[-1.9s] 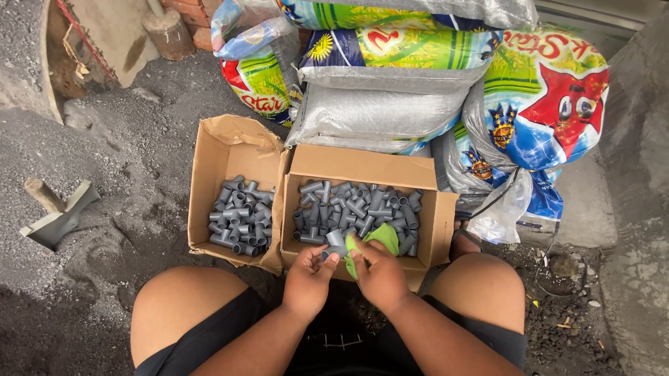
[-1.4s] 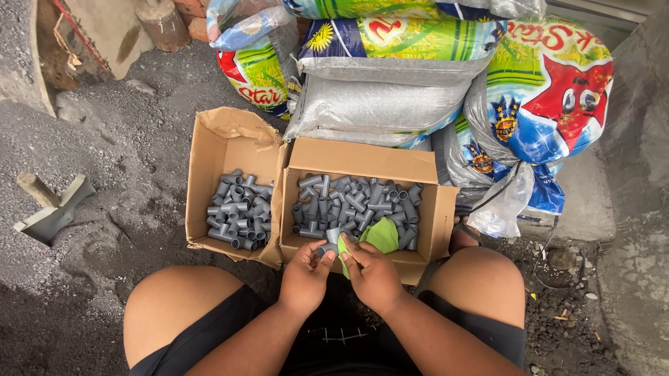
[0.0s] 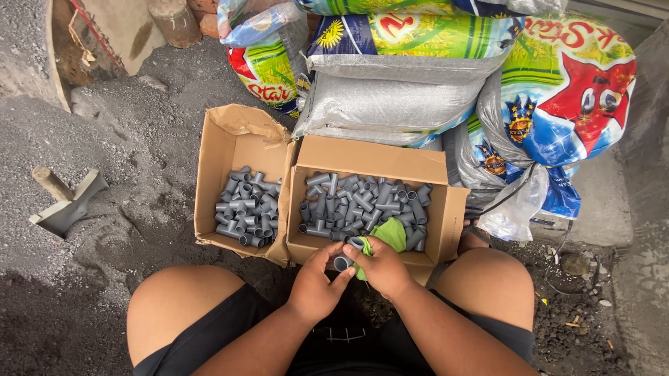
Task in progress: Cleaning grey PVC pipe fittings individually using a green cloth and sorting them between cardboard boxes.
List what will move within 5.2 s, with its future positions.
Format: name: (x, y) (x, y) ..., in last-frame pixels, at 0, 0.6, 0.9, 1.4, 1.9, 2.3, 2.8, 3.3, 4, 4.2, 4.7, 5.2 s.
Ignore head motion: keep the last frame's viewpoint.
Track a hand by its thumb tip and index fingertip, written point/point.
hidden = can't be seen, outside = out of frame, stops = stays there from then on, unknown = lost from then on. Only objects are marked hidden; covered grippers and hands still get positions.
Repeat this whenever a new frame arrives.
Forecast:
grey PVC tee fitting: (347, 256) (350, 267) (343, 264) (334, 257) (332, 254) stops
left hand: (351, 271)/(341, 243) (344, 261)/(345, 250) (346, 260)/(347, 254) (341, 260)/(341, 254) (338, 255)/(331, 248) (340, 254)/(331, 248) (333, 253)/(327, 248) (343, 254)/(331, 246) stops
right hand: (346, 247)/(348, 250) (351, 249)/(353, 254) (352, 244)/(356, 260) (351, 258)/(345, 244) (348, 256)/(341, 247) (346, 256)/(341, 246) (340, 260)/(341, 246) (348, 255)/(342, 243) (344, 257)/(341, 246) (346, 256)/(343, 241) (346, 260)/(343, 247) (347, 254)/(356, 252)

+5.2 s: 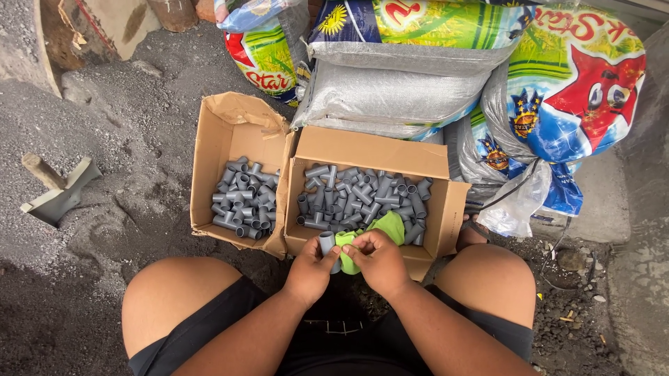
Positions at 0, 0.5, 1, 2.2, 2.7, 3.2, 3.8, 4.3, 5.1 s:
grey PVC tee fitting: (328, 249) (330, 248) (325, 242) (332, 238) (339, 245) (341, 252) (340, 257) (342, 251) (341, 252)
green cloth: (376, 235) (376, 234) (378, 234) (377, 233) (380, 230) (369, 238) (343, 245) (378, 235) (379, 236)
left hand: (337, 246)/(334, 241) (335, 244)/(334, 240) (325, 236)/(326, 236) (325, 227)/(333, 234) (339, 231)/(349, 245) (332, 230)/(343, 248) (331, 239)/(341, 254) (343, 248)/(348, 236) (349, 261)/(341, 228)
right hand: (347, 248)/(355, 245) (342, 251)/(343, 230) (340, 258)/(335, 239) (335, 257)/(330, 243) (344, 250)/(338, 232) (352, 346)/(321, 342) (341, 264)/(331, 247) (349, 256)/(343, 232) (354, 249)/(354, 233)

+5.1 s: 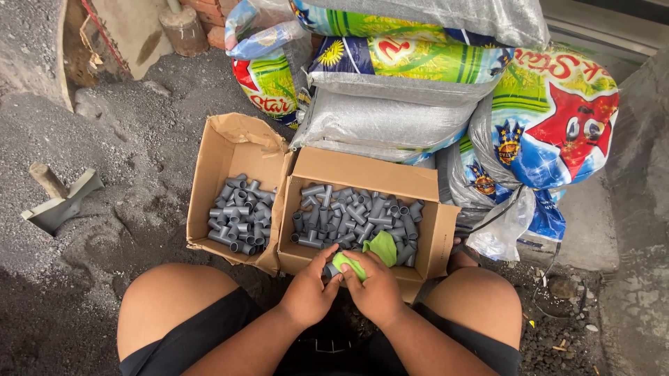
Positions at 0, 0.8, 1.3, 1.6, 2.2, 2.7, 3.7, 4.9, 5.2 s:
left hand: (341, 278)/(334, 245) (340, 273)/(331, 256) (338, 275)/(325, 264) (338, 273)/(328, 261) (331, 274)/(329, 271) (333, 273)/(331, 271) (326, 282)/(332, 269) (336, 266)/(331, 252) (331, 261)/(327, 249)
right hand: (346, 266)/(347, 251) (356, 260)/(351, 242) (344, 266)/(339, 247) (350, 259)/(345, 245) (343, 258)/(338, 249) (347, 257)/(341, 249) (347, 261)/(344, 252) (364, 251)/(366, 248) (340, 270)/(340, 257)

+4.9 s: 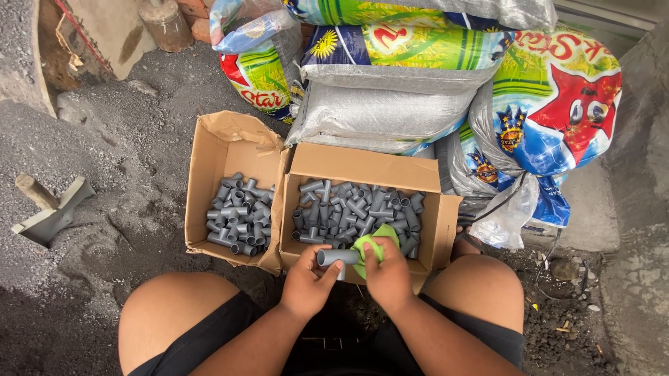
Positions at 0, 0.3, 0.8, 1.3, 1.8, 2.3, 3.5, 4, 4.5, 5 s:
grey PVC tee fitting: (339, 258) (332, 255) (332, 258) (332, 258) (332, 260) (332, 274) (334, 266) (336, 252) (335, 264) (335, 269)
left hand: (339, 264)/(333, 250) (333, 260)/(329, 246) (338, 264)/(332, 250) (338, 265)/(334, 251) (331, 261)/(328, 244) (323, 248)/(333, 262) (326, 249)/(333, 246) (337, 259)/(330, 233) (332, 252)/(336, 241) (333, 251)/(340, 247)
right hand: (367, 247)/(368, 244) (343, 268)/(342, 254) (347, 260)/(345, 252) (344, 259)/(346, 253) (347, 254)/(348, 248) (334, 269)/(335, 259) (340, 262)/(339, 249) (348, 256)/(347, 247) (343, 261)/(342, 251) (346, 259)/(348, 252)

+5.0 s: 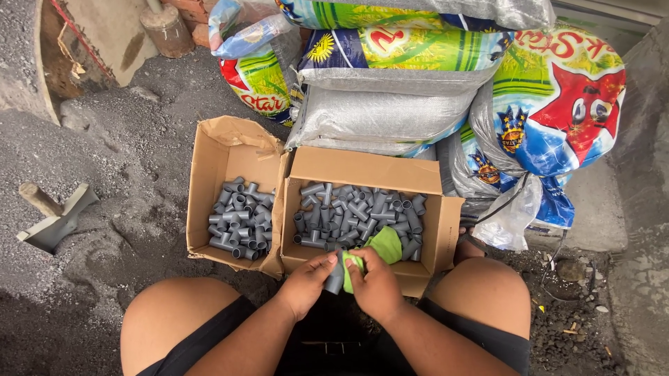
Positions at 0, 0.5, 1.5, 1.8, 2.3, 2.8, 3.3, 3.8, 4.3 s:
grey PVC tee fitting: (337, 273) (337, 278) (332, 279) (330, 277) (329, 279) (330, 277) (328, 273) (325, 271) (321, 259)
left hand: (334, 255)/(341, 250) (342, 266)/(345, 260) (341, 266)/(344, 260) (327, 256)/(338, 252) (328, 254)/(337, 258) (332, 253)/(334, 264) (323, 251)/(331, 255) (317, 242)/(330, 265) (311, 242)/(321, 250)
right hand: (347, 263)/(350, 255) (351, 260)/(352, 251) (346, 268)/(342, 257) (343, 272)/(344, 264) (341, 274)/(341, 264) (343, 267)/(344, 259) (345, 267)/(346, 258) (327, 303)/(333, 300) (340, 277)/(344, 271)

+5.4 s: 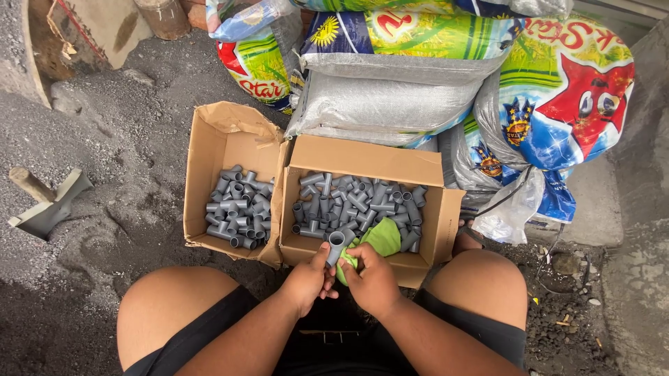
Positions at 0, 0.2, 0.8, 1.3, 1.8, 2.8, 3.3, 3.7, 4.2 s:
right hand: (344, 260)/(349, 254) (348, 253)/(354, 247) (339, 272)/(336, 259) (339, 268)/(338, 257) (342, 263)/(340, 251) (345, 251)/(349, 241) (340, 257)/(343, 247) (341, 256)/(344, 245) (341, 267)/(337, 251)

